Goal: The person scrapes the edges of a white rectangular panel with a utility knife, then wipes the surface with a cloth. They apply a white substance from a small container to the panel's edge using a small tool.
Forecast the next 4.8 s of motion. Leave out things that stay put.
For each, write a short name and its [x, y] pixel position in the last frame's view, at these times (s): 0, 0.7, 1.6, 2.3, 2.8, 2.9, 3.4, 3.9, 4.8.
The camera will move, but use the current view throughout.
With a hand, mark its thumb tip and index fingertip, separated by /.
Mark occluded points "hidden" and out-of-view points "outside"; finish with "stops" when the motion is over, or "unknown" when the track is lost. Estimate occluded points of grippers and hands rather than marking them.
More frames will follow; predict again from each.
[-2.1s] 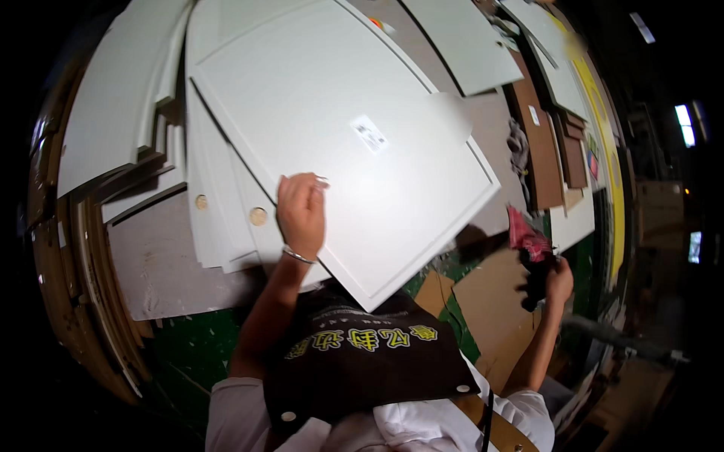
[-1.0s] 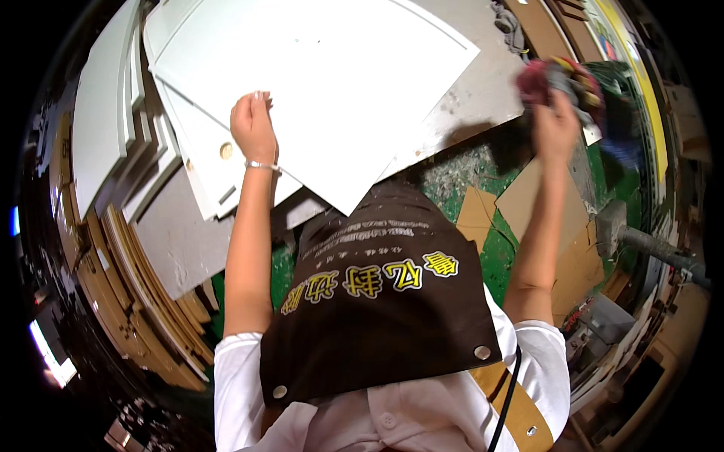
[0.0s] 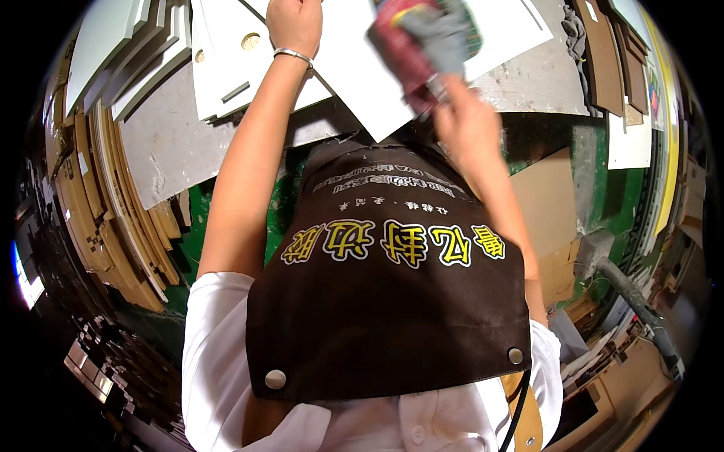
white framed panel with label: [379, 34] outside outside outside outside outside outside stops
dark red cloth: [405, 54] [559, 70] stops
gray work glove with yellow cuff trim: [446, 34] [534, 12] outside outside outside outside outside [495, 16] [495, 16]
small metal utility blade: [437, 88] hidden [538, 104] [514, 25] [519, 32] [529, 18] outside outside [539, 60]
small white filler stick: hidden hidden [425, 92] [393, 45] [342, 32] [322, 40] [429, 124] [472, 132] hidden
left hand: outside [317, 5]/[316, 8] [424, 95]/[420, 93] [392, 46]/[391, 49] [335, 33]/[336, 24] [320, 40]/[318, 29] [431, 127]/[416, 115] [472, 135]/[470, 130] [683, 250]/[691, 206]
right hand: [442, 102]/[438, 87] [524, 85]/[534, 79] [531, 97]/[520, 87] [508, 21]/[495, 14] [505, 23]/[498, 15] [514, 8]/[512, 3] outside [536, 43]/[535, 33] [529, 61]/[517, 50]

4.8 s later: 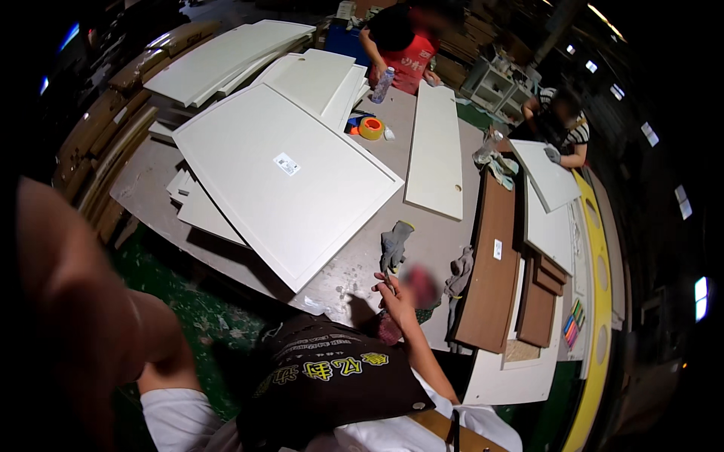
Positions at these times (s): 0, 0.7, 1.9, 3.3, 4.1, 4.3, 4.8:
small metal utility blade: [389, 282] hidden [401, 270] [354, 241] [281, 250] [274, 250] [270, 256]
left hand: [179, 284]/[198, 254] [201, 239]/[205, 222] [174, 231]/[174, 224] [116, 76]/[119, 74] [256, 265]/[259, 262] [260, 270]/[261, 263] [264, 276]/[265, 270]
right hand: [375, 280]/[372, 270] [397, 281]/[400, 277] [401, 265]/[401, 258] [345, 242]/[343, 235] [289, 259]/[278, 241] [290, 263]/[274, 246] [293, 265]/[269, 253]

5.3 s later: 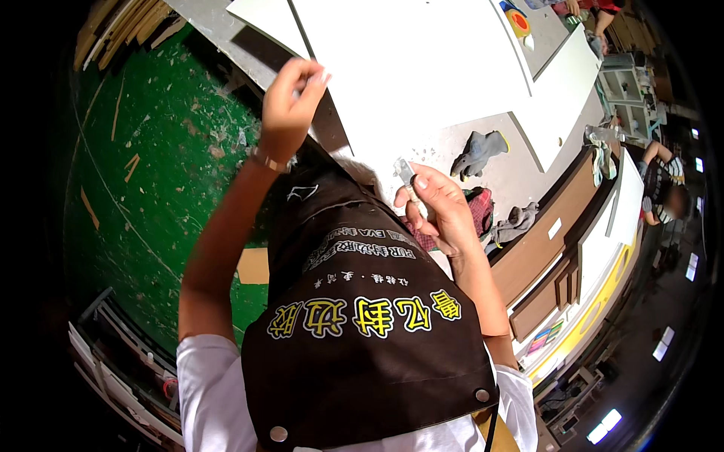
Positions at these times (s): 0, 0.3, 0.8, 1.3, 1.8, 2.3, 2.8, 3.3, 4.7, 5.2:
small metal utility blade: [406, 175] [399, 174] [394, 169] [376, 148] [374, 148] [380, 145] stops
small white filler stick: [325, 77] [364, 18] stops
left hand: [326, 75]/[325, 70] [370, 18]/[363, 19] stops
right hand: [420, 177]/[399, 164] [414, 177]/[389, 164] [398, 175]/[386, 160] [398, 164]/[382, 148] [398, 162]/[379, 149] [393, 160]/[377, 149] [396, 158]/[378, 147] [393, 160]/[374, 148] [398, 163]/[382, 150] [385, 163]/[377, 151]

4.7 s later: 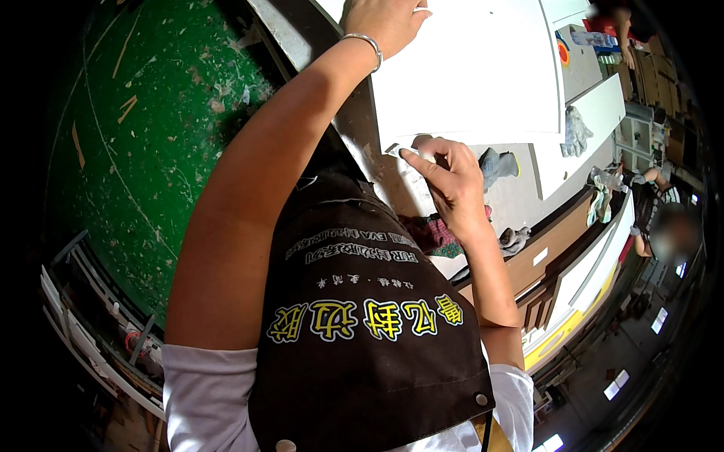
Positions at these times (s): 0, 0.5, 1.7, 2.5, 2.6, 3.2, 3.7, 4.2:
small metal utility blade: [399, 150] [404, 154] [402, 164] [408, 146] [408, 143] [407, 138] [406, 136] [444, 146]
small white filler stick: [422, 10] [421, 11] [423, 11] [422, 12] [420, 11] [421, 11] [421, 11] [385, 46]
left hand: [426, 11]/[419, 6] [426, 11]/[420, 5] [426, 9]/[420, 3] [424, 10]/[419, 6] [425, 10]/[420, 6] [425, 9]/[418, 5] [424, 10]/[418, 7] [396, 54]/[395, 49]
right hand: [418, 172]/[406, 156] [405, 169]/[401, 155] [415, 180]/[403, 165] [416, 164]/[406, 149] [417, 163]/[406, 149] [420, 158]/[410, 144] [421, 156]/[408, 142] [451, 170]/[447, 149]

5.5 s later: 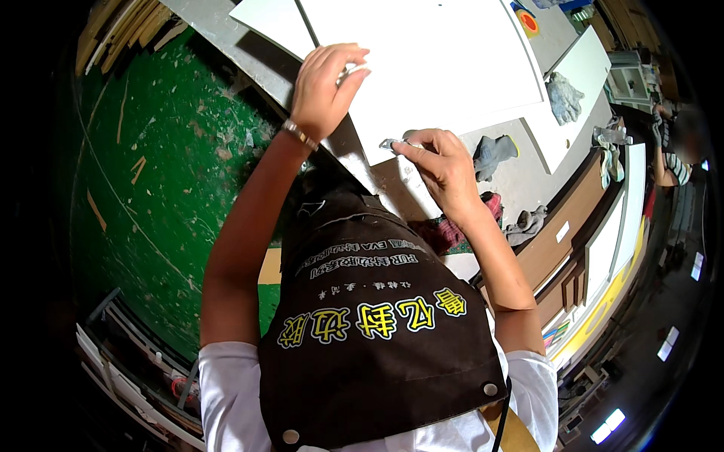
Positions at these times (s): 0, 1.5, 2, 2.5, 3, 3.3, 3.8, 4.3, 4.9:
small metal utility blade: [391, 145] [392, 143] [391, 147] [389, 149] [390, 153] [389, 155] [389, 158] stops
small white filler stick: [348, 70] [362, 63] stops
left hand: [358, 70]/[358, 61] [370, 62]/[369, 56] [371, 61]/[369, 55] stops
right hand: [416, 161]/[398, 145] [418, 160]/[399, 147] [408, 165]/[392, 151] [405, 168]/[391, 155] [405, 172]/[393, 158] [400, 170]/[395, 160] [397, 172]/[394, 161] [397, 174]/[394, 158] [398, 176]/[388, 164]

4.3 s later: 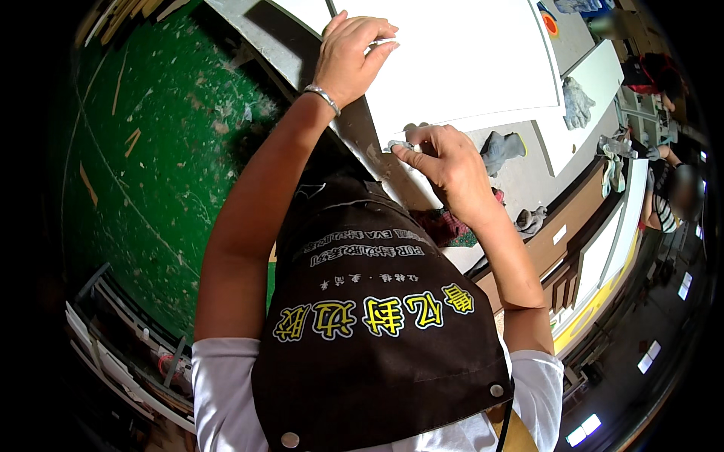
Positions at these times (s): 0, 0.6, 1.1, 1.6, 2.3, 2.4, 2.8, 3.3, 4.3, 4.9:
small metal utility blade: [399, 146] [402, 150] [393, 150] [376, 142] [370, 146] [368, 163] [436, 152] [409, 190] [439, 146] [416, 130]
small white filler stick: [385, 41] [384, 42] [384, 41] [357, 41] [362, 33] [362, 33] [369, 14] [390, 10] [363, 31] [392, 123]
left hand: [392, 44]/[392, 35] [392, 43]/[393, 35] [388, 45]/[390, 33] [360, 42]/[364, 35] [358, 35]/[361, 30] [359, 36]/[362, 30] [376, 16]/[373, 12] [396, 11]/[388, 7] [384, 30]/[385, 28] [391, 129]/[394, 126]
right hand: [407, 163]/[406, 147] [408, 166]/[398, 152] [406, 171]/[395, 156] [378, 156]/[392, 146] [371, 163]/[369, 150] [369, 174]/[364, 162] [422, 172]/[437, 143] [399, 189]/[406, 149] [439, 160]/[436, 137] [434, 165]/[428, 135]

